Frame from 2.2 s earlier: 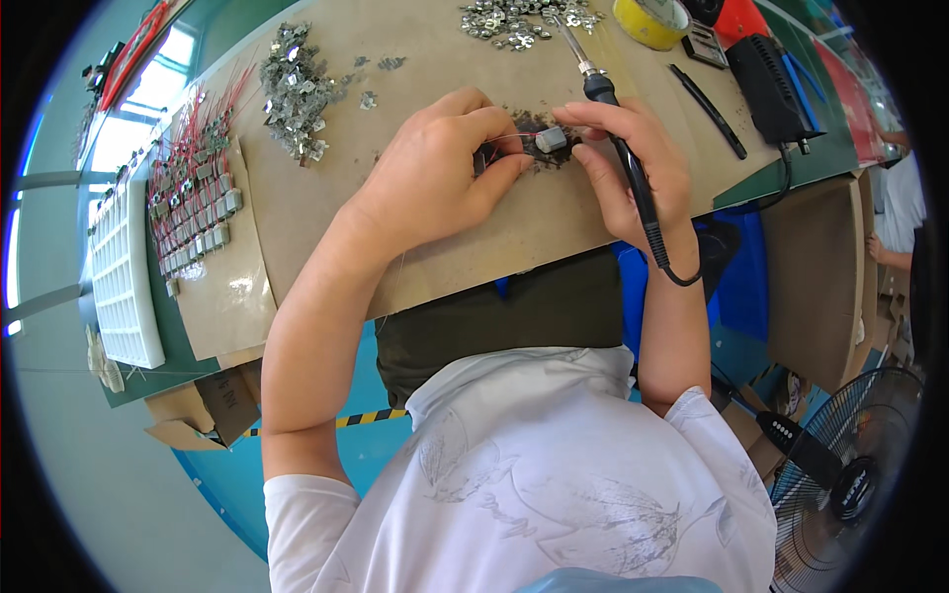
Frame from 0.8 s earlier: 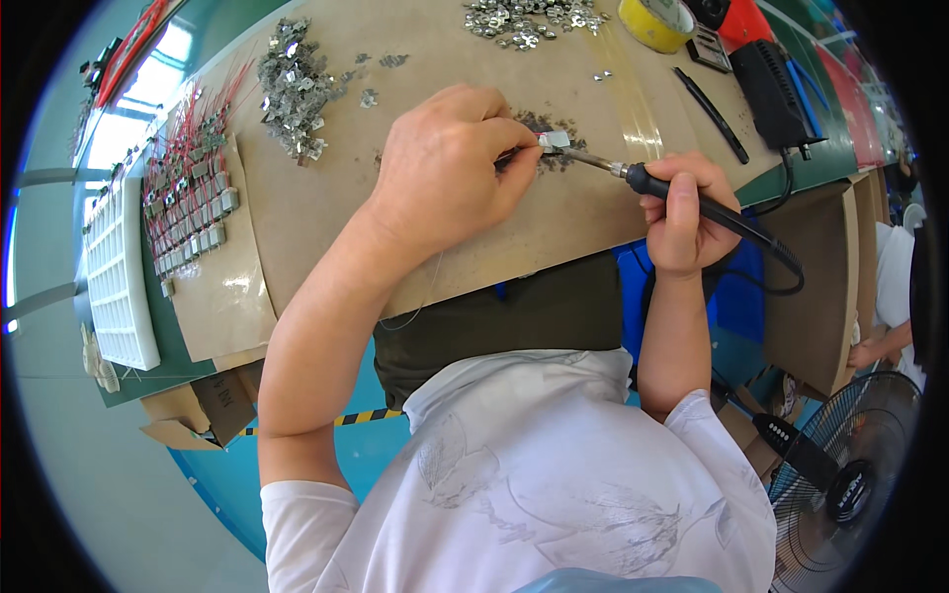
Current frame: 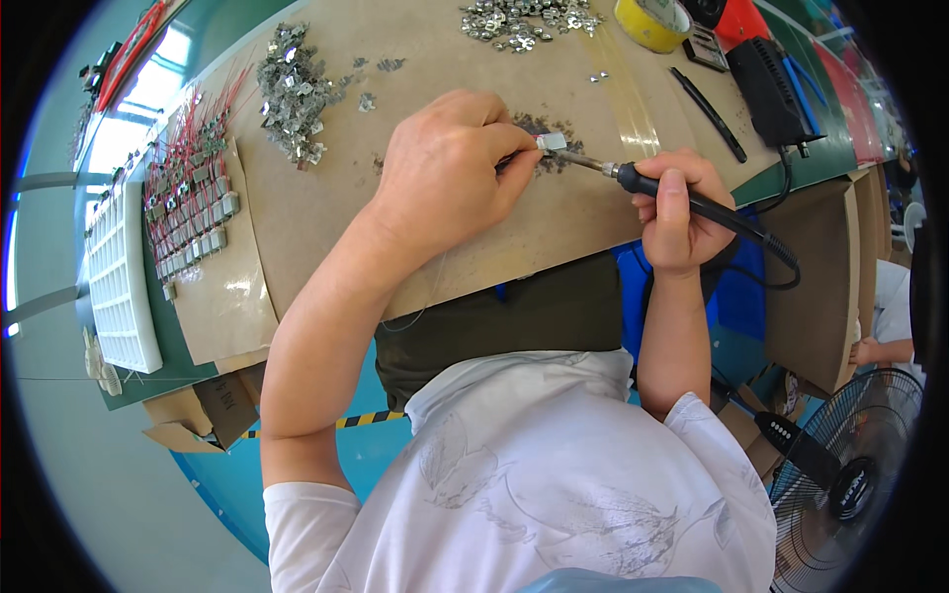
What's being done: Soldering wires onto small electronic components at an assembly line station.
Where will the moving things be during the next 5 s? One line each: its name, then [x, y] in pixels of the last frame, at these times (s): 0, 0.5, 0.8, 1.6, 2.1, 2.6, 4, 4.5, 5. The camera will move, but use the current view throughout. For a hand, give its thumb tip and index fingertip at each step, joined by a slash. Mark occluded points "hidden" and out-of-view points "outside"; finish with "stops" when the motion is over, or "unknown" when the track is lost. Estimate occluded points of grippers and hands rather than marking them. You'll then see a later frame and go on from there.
black soldering iron: [641, 179] [637, 133] [573, 130] [580, 136] [600, 117] [591, 116] [646, 192] stops
thin solder wire: [436, 279] hidden hidden [505, 159] [524, 149] [425, 293] [420, 306] stops
left hand: [523, 156]/[520, 150] [527, 161]/[518, 146] [507, 172]/[499, 167] [509, 167]/[509, 158] [536, 164]/[524, 153] [522, 161]/[520, 157] [529, 163]/[532, 159] stops
right hand: [667, 168]/[646, 166] [629, 150]/[631, 116] [561, 159]/[557, 126] [563, 166]/[566, 141] [580, 154]/[576, 125] [579, 151]/[568, 122] [663, 185]/[647, 173] stops

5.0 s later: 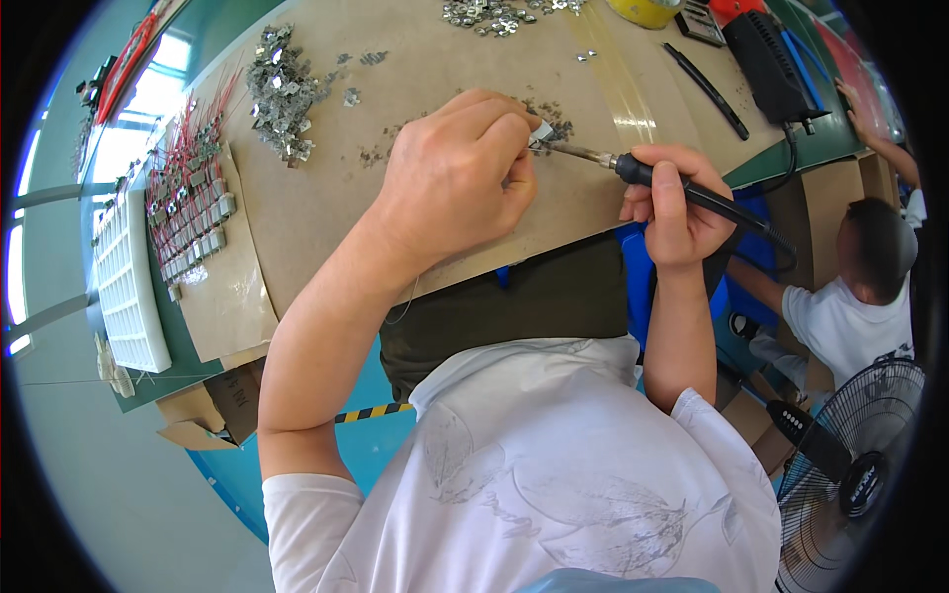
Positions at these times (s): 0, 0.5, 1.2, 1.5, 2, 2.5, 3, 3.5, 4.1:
black soldering iron: [639, 170] [644, 170] [660, 165] [695, 49] [601, 51] [578, 64] [578, 64] [605, 59] [619, 61]
small motor with red wires and circuit board: [541, 132] [544, 131] [562, 109] [546, 111] [534, 83] [596, 104] [635, 127] outside hidden
left hand: [515, 148]/[516, 145] [516, 149]/[515, 147] [516, 151]/[517, 148] [508, 155]/[507, 158] [513, 153]/[516, 151] [512, 155]/[511, 153] [540, 161]/[514, 116] outside [560, 111]/[544, 122]
right hand: [656, 162]/[637, 152] [665, 161]/[643, 148] [680, 156]/[659, 140] [693, 64]/[696, 38] [586, 74]/[579, 45] [567, 93]/[554, 65] [568, 91]/[554, 67] [583, 87]/[587, 57] [604, 87]/[593, 60]

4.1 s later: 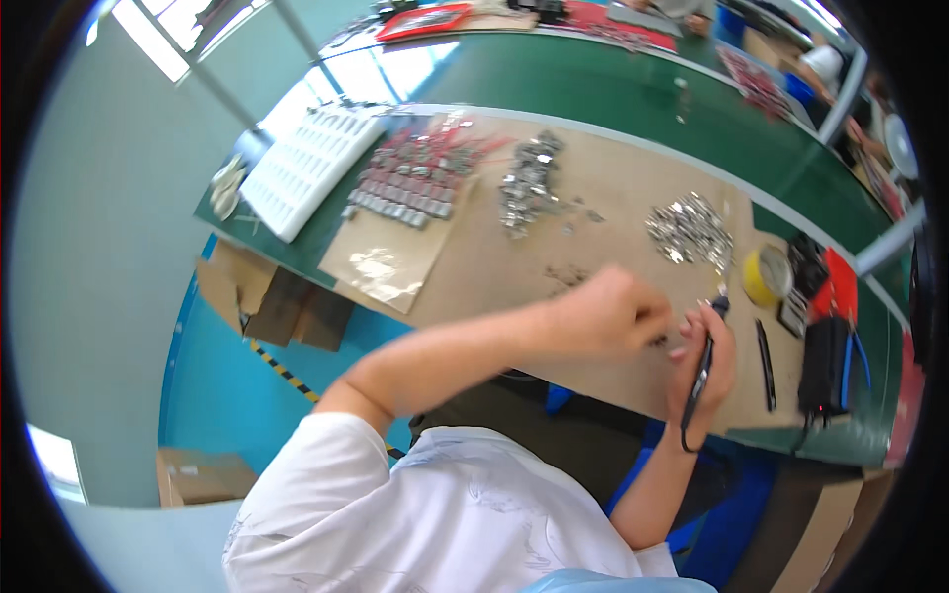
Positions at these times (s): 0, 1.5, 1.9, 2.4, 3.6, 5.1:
black soldering iron: [716, 314] [703, 308] [705, 310] [711, 307] [693, 311] [704, 309]
left hand: [662, 325]/[650, 326] [353, 164]/[345, 161] [314, 143]/[315, 141] [500, 303]/[515, 272] [545, 224]/[542, 219] [534, 213]/[530, 196]
right hand: [697, 326]/[702, 306] [685, 317]/[687, 301] [690, 316]/[693, 297] [691, 315]/[694, 298] [673, 326]/[681, 306] [685, 318]/[690, 304]

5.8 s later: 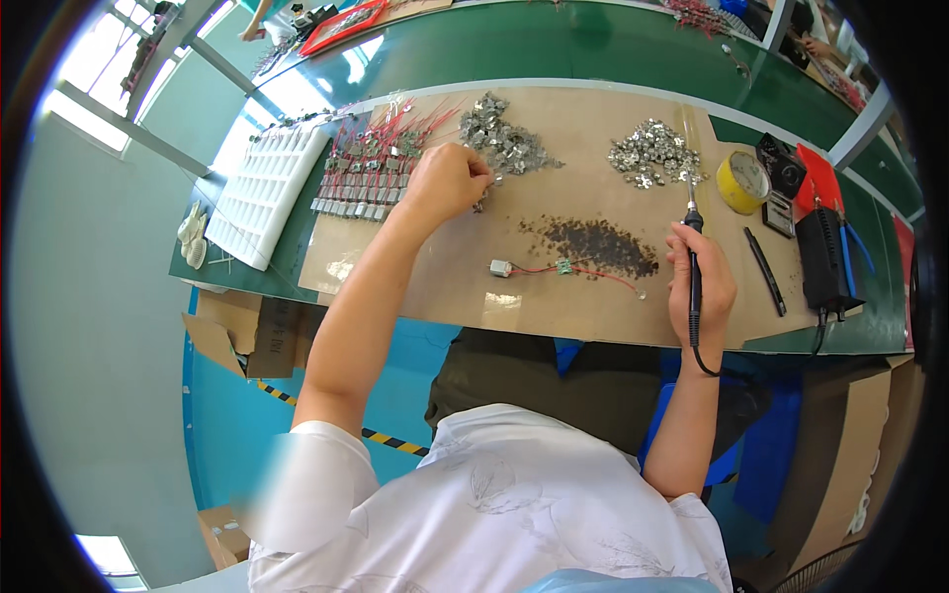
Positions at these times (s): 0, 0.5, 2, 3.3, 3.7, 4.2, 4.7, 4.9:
black soldering iron: [692, 230] [694, 233] [649, 226] [648, 236] [655, 236] [668, 230] [659, 226] [677, 240]
left hand: [484, 180]/[482, 174] [514, 177]/[511, 171] [564, 139]/[564, 149] [524, 141]/[520, 155] [540, 154]/[529, 167] [561, 156]/[555, 165] [545, 136]/[540, 148] [571, 142]/[568, 154]
right hand: [680, 241]/[677, 223] [676, 246]/[679, 230] [637, 247]/[631, 231] [640, 274]/[636, 236] [640, 267]/[642, 231] [656, 252]/[655, 230] [650, 246]/[645, 225] [666, 261]/[664, 241]

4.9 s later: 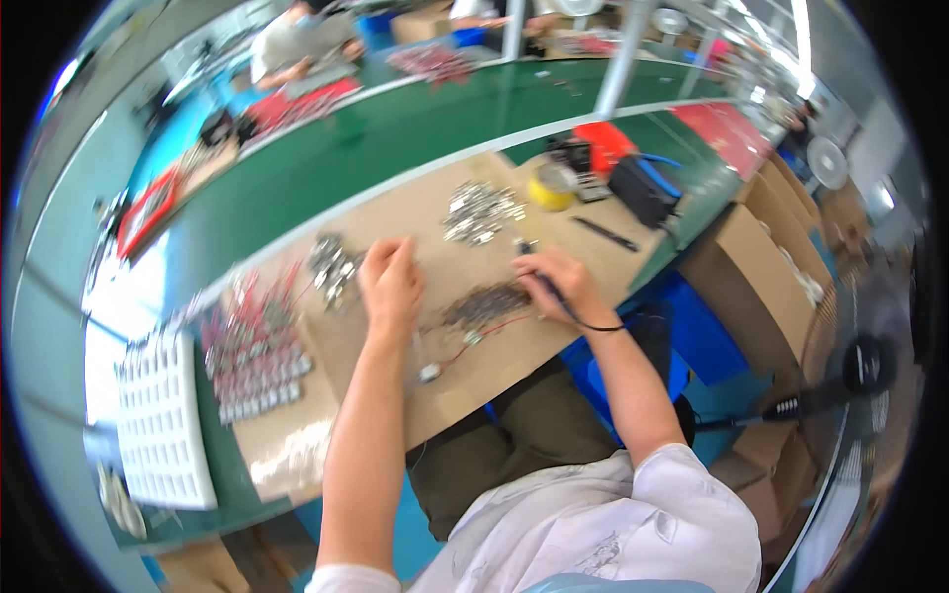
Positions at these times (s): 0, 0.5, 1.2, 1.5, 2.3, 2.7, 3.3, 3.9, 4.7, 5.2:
black soldering iron: [529, 258] [498, 255] [507, 256] [496, 252] [501, 253] [540, 261] [539, 284] stops
thin solder wire: hidden [423, 342] [424, 348] [425, 350] [426, 360] [430, 357] stops
left hand: [411, 237]/[412, 249] [430, 234]/[425, 241] [440, 210]/[433, 214] [443, 242]/[435, 249] [458, 279]/[449, 283] [460, 284]/[451, 286] [462, 288]/[452, 290] stops
right hand: [530, 278]/[522, 266] [498, 275]/[490, 260] [500, 273]/[491, 258] [497, 274]/[487, 259] [497, 278]/[489, 256] [545, 272]/[538, 249] [541, 281]/[532, 272] stops

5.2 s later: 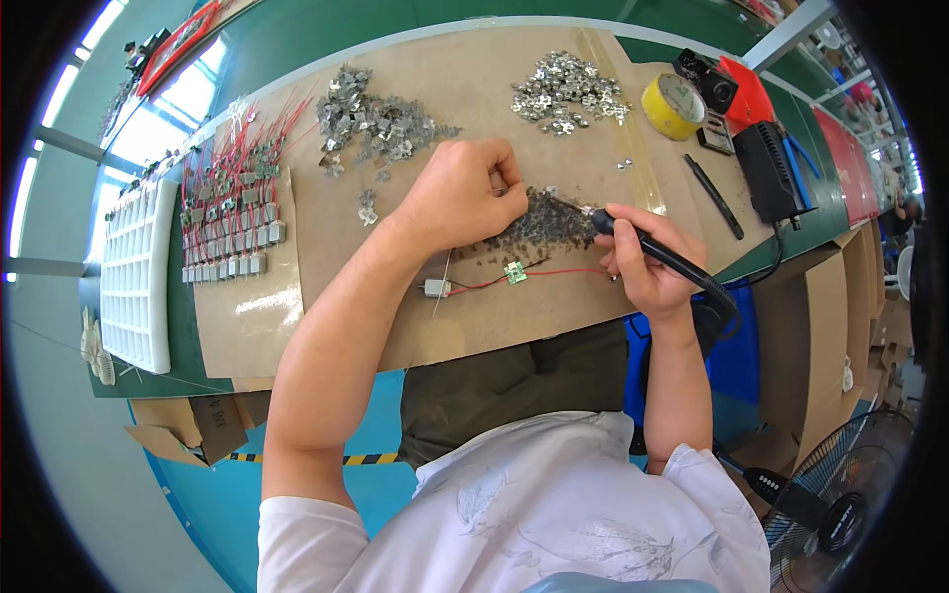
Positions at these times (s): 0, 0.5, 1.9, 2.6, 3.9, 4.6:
black soldering iron: [612, 225] [620, 226] [618, 202] [618, 178] [637, 206] [633, 226]
small motor with red wires and circuit board: [436, 288] [436, 288] [444, 280] hidden [429, 263] hidden
thin solder wire: [446, 267] [447, 266] hidden [438, 277] [429, 292] [429, 293]
left hand: [516, 193]/[507, 190] [518, 189]/[507, 185] [530, 219]/[533, 209] [527, 204]/[516, 196] [512, 159]/[515, 160] [512, 222]/[508, 211]
right hand: [618, 224]/[613, 208] [623, 228]/[619, 210] [577, 237]/[590, 205] [582, 217]/[590, 181] [638, 219]/[638, 184] [640, 223]/[630, 212]

